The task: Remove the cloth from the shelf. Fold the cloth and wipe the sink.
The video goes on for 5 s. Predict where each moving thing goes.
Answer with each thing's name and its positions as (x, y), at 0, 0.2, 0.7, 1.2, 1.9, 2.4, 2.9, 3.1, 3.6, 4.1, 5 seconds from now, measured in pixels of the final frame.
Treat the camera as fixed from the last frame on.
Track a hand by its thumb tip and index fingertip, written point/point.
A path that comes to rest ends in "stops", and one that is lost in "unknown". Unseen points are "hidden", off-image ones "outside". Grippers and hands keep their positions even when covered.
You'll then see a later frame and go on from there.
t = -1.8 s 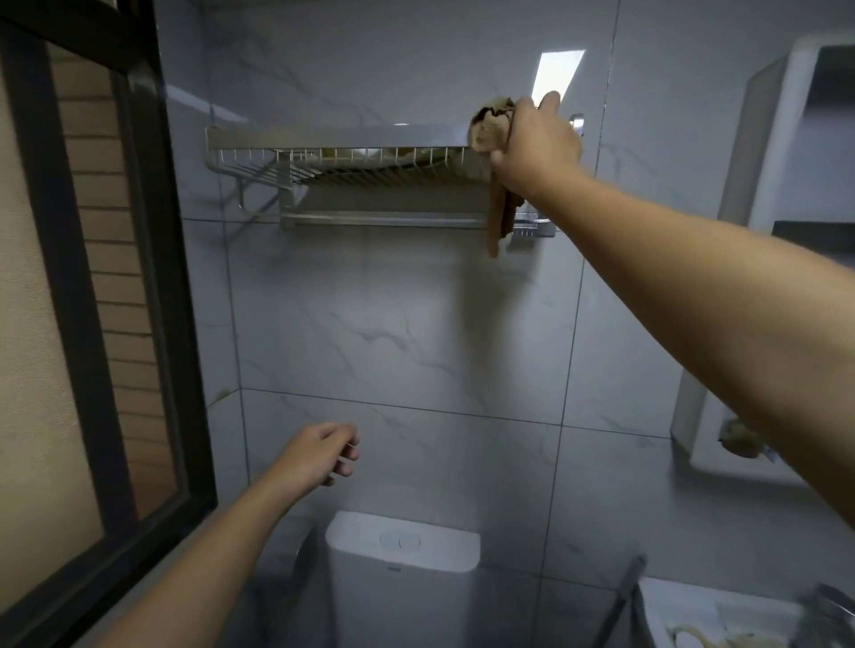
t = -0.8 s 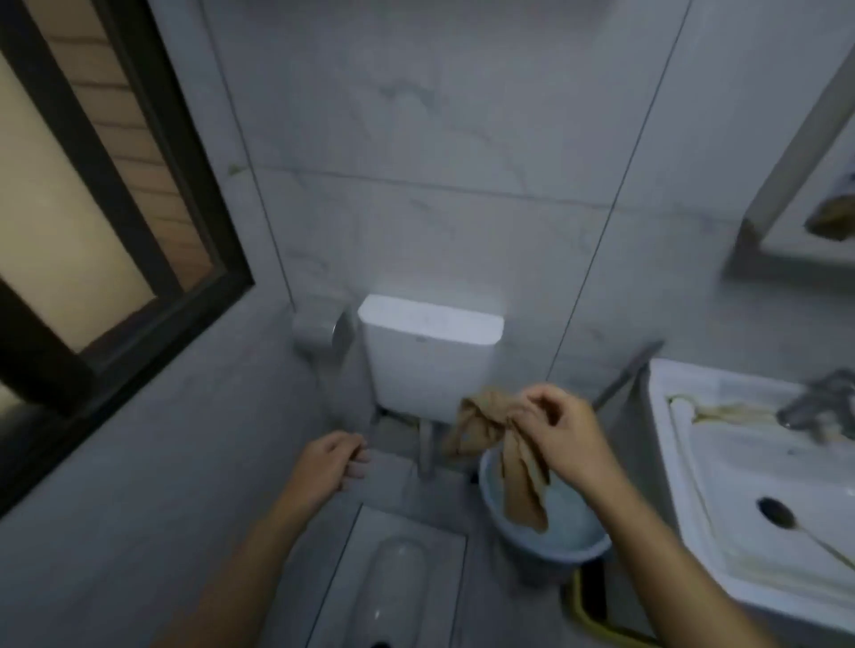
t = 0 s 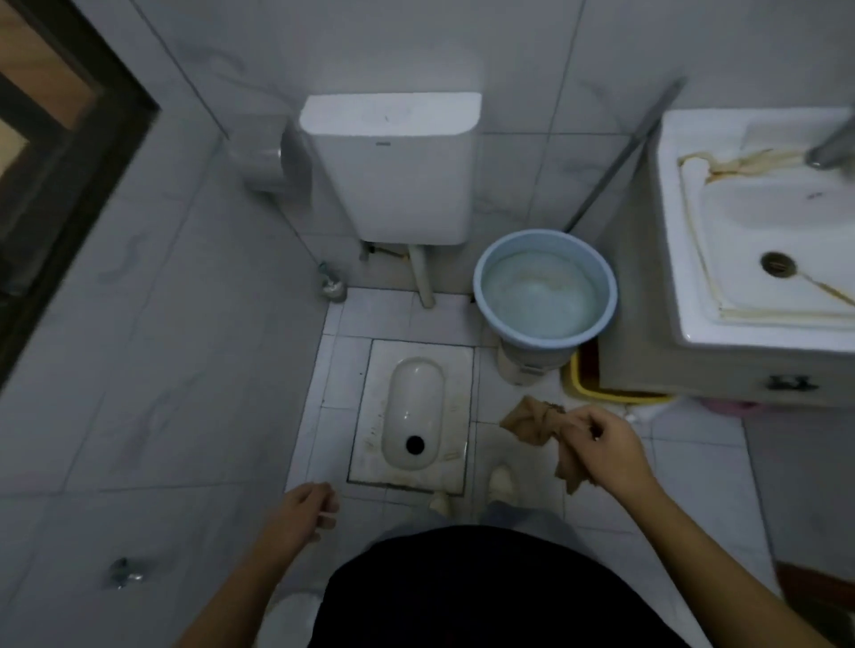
brown cleaning cloth: (549, 430) (584, 473) outside outside outside outside outside outside outside (853, 229) outside
left hand: (324, 490)/(334, 509) (345, 470)/(349, 489) (512, 490)/(503, 504) (589, 533)/(576, 547) (839, 493)/(816, 506) (806, 408)/(798, 428) (796, 340)/(795, 356) (818, 290)/(821, 304) outside/(841, 241) (848, 220)/(843, 221) outside
right hand: (563, 425)/(561, 428) (602, 482)/(599, 485) outside outside outside outside outside outside outside outside outside

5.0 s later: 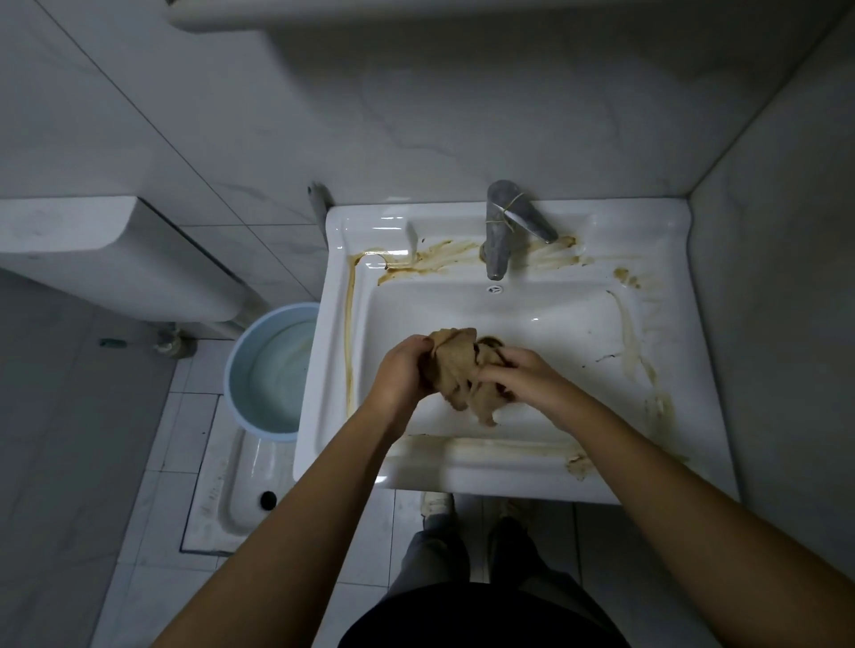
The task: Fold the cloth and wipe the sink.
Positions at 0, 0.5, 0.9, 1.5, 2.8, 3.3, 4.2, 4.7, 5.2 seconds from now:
brown cleaning cloth: (464, 370) (464, 337) (458, 343) (479, 306) (494, 358) (491, 359) (449, 353) (496, 363) (480, 365)
left hand: (431, 343)/(450, 352) (394, 281)/(409, 290) (394, 290)/(406, 305) (387, 261)/(394, 273) (445, 361)/(442, 354) (436, 356)/(434, 356) (431, 373)/(429, 369) (483, 393)/(480, 384) (432, 380)/(432, 372)
right hand: (472, 376)/(473, 372) (511, 356)/(512, 316) (537, 365)/(557, 353) (577, 291)/(583, 285) (552, 368)/(569, 363) (541, 362)/(547, 367) (468, 364)/(476, 373) (521, 362)/(527, 363) (494, 362)/(506, 361)

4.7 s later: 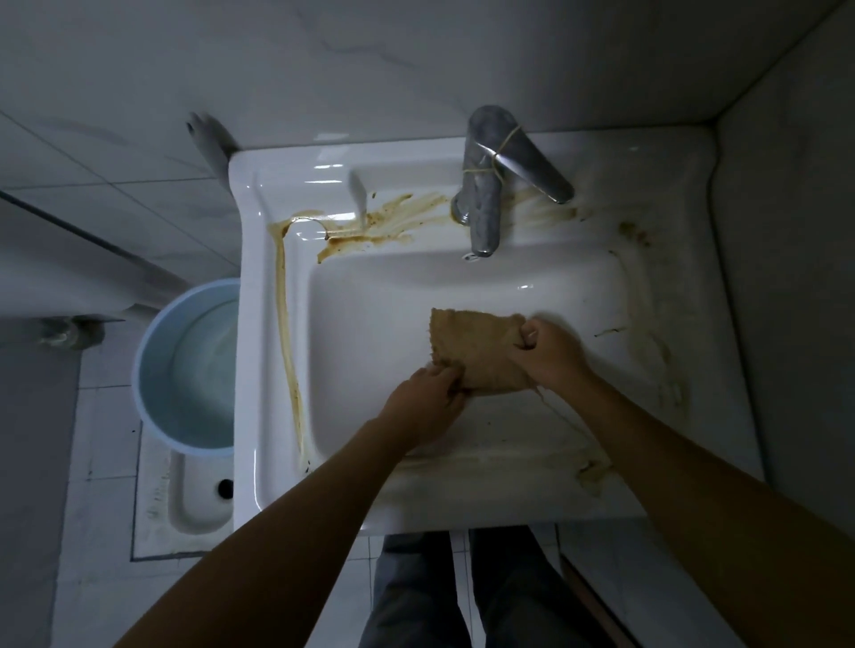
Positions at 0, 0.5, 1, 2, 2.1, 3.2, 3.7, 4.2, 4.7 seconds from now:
brown cleaning cloth: (478, 350) (457, 351) (457, 356) (432, 461) (418, 460) (293, 458) (341, 467) (488, 461) (557, 454)
left hand: (467, 390)/(461, 375) (403, 381)/(400, 366) (397, 395)/(392, 380) (290, 541)/(283, 501) (291, 542)/(282, 501) (291, 538)/(282, 506) (292, 539)/(282, 506) (403, 543)/(389, 493) (459, 531)/(439, 485)
right hand: (508, 345)/(515, 346) (475, 346)/(489, 343) (464, 349)/(474, 336) (440, 482)/(433, 443) (425, 479)/(419, 442) (314, 497)/(272, 463) (360, 491)/(322, 464) (522, 503)/(489, 469) (570, 498)/(543, 456)

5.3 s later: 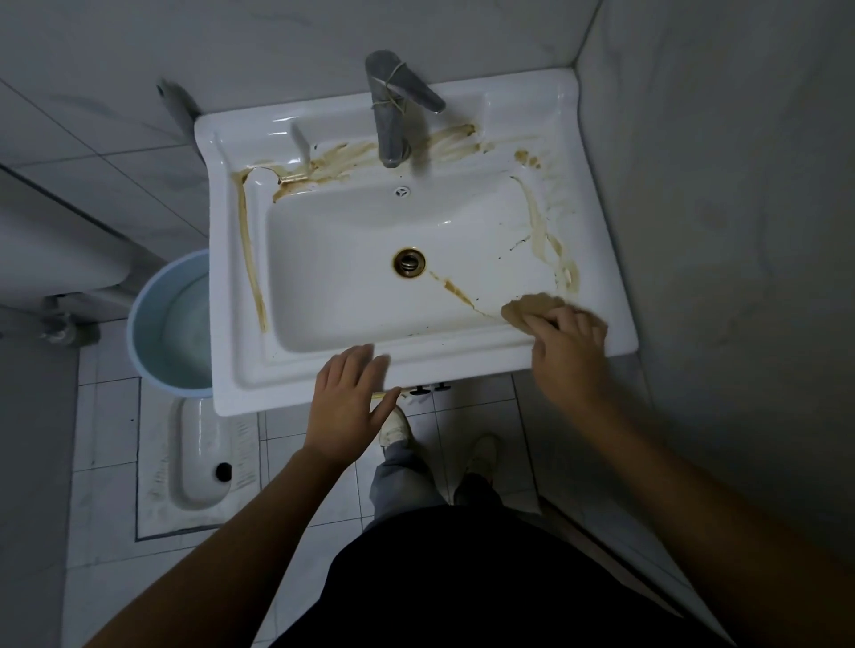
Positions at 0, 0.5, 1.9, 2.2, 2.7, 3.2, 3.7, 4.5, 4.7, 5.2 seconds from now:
brown cleaning cloth: (533, 311) (542, 290) (508, 176) (519, 182) (461, 152) (465, 140) (466, 148) (455, 137) (462, 139) (460, 151)
left hand: (394, 388)/(381, 361) (394, 387)/(383, 359) (412, 384)/(392, 351) stops
right hand: (542, 348)/(529, 321) (568, 327)/(556, 309) (528, 182)/(522, 170) (542, 190)/(531, 179) (472, 175)/(469, 157) (465, 153)/(475, 143) (476, 157)/(484, 149) (451, 164)/(466, 133) (464, 179)/(477, 139) (490, 171)/(472, 145)

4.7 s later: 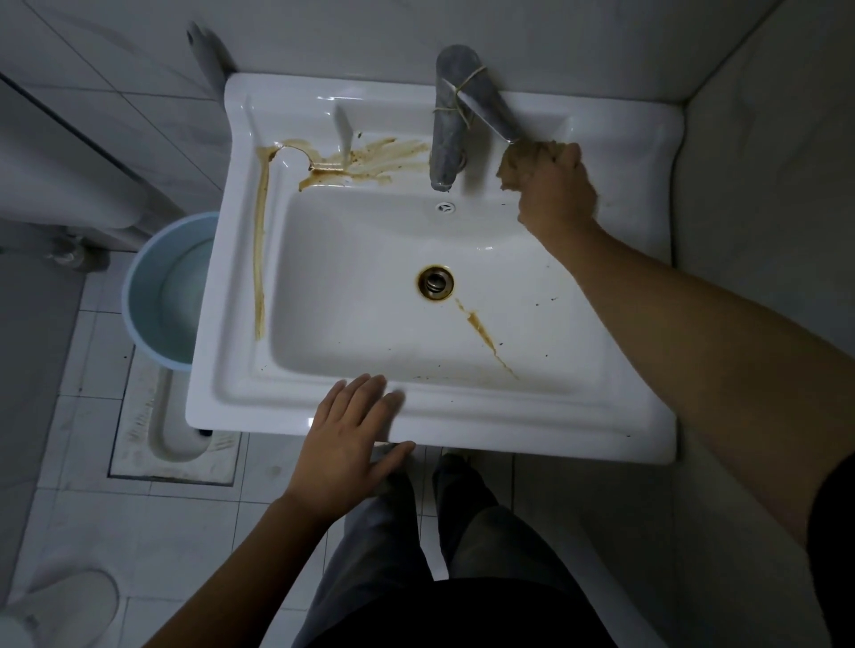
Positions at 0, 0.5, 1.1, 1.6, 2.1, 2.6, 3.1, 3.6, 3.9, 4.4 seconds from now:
brown cleaning cloth: (529, 163) (525, 177) (586, 191) (583, 251) (592, 233) (597, 363) (430, 375) (266, 316) (241, 281) (248, 287)
left hand: (409, 440)/(396, 396) (407, 442)/(395, 394) (406, 444)/(396, 394) (408, 443)/(396, 397) (408, 444)/(396, 395) (401, 445)/(394, 398) (357, 434)/(348, 391) (230, 389)/(209, 351) (234, 390)/(212, 354) (235, 388)/(219, 356)
right hand: (521, 208)/(547, 166) (552, 207)/(539, 173) (608, 203)/(601, 172) (596, 263)/(597, 253) (617, 265)/(598, 251) (592, 397)/(604, 369) (430, 401)/(447, 377) (272, 338)/(281, 320) (238, 323)/(243, 282) (266, 308)/(258, 273)

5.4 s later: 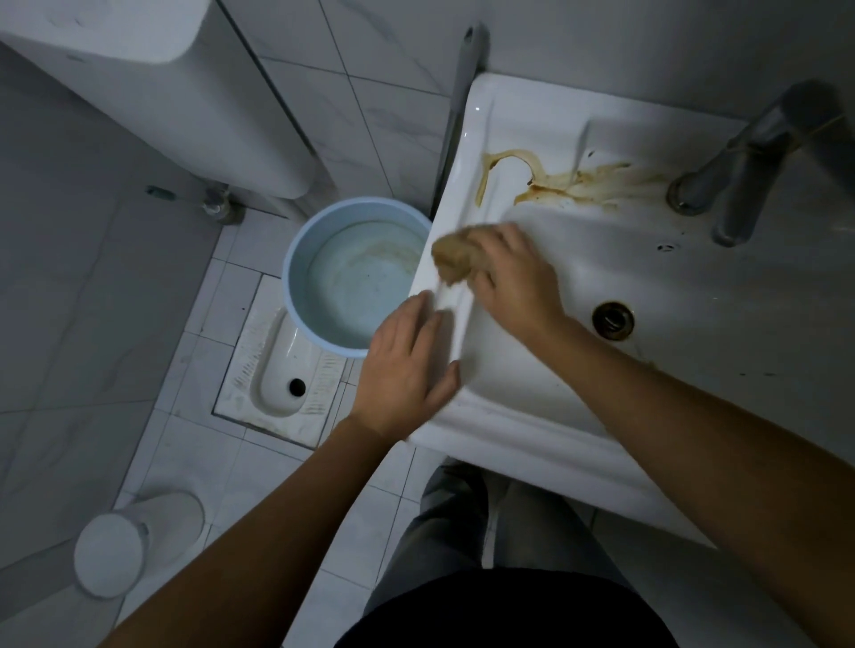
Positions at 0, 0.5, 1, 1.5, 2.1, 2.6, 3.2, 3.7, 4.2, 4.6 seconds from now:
brown cleaning cloth: (458, 255) (480, 197) (493, 165) (601, 149) (645, 165) (595, 194) (606, 188) (582, 198) (653, 176) (648, 208)
left hand: (458, 357)/(435, 312) (474, 348)/(457, 306) (471, 346)/(457, 307) (468, 348)/(457, 310) (473, 356)/(468, 320) (471, 356)/(466, 320) (471, 356)/(466, 323) stops
right hand: (481, 273)/(471, 241) (494, 236)/(485, 200) (498, 210)/(490, 163) (598, 195)/(607, 144) (636, 201)/(654, 156) (596, 232)/(596, 190) (609, 216)/(604, 183) (570, 243)/(569, 191) (616, 228)/(648, 182) (631, 260)/(646, 211)

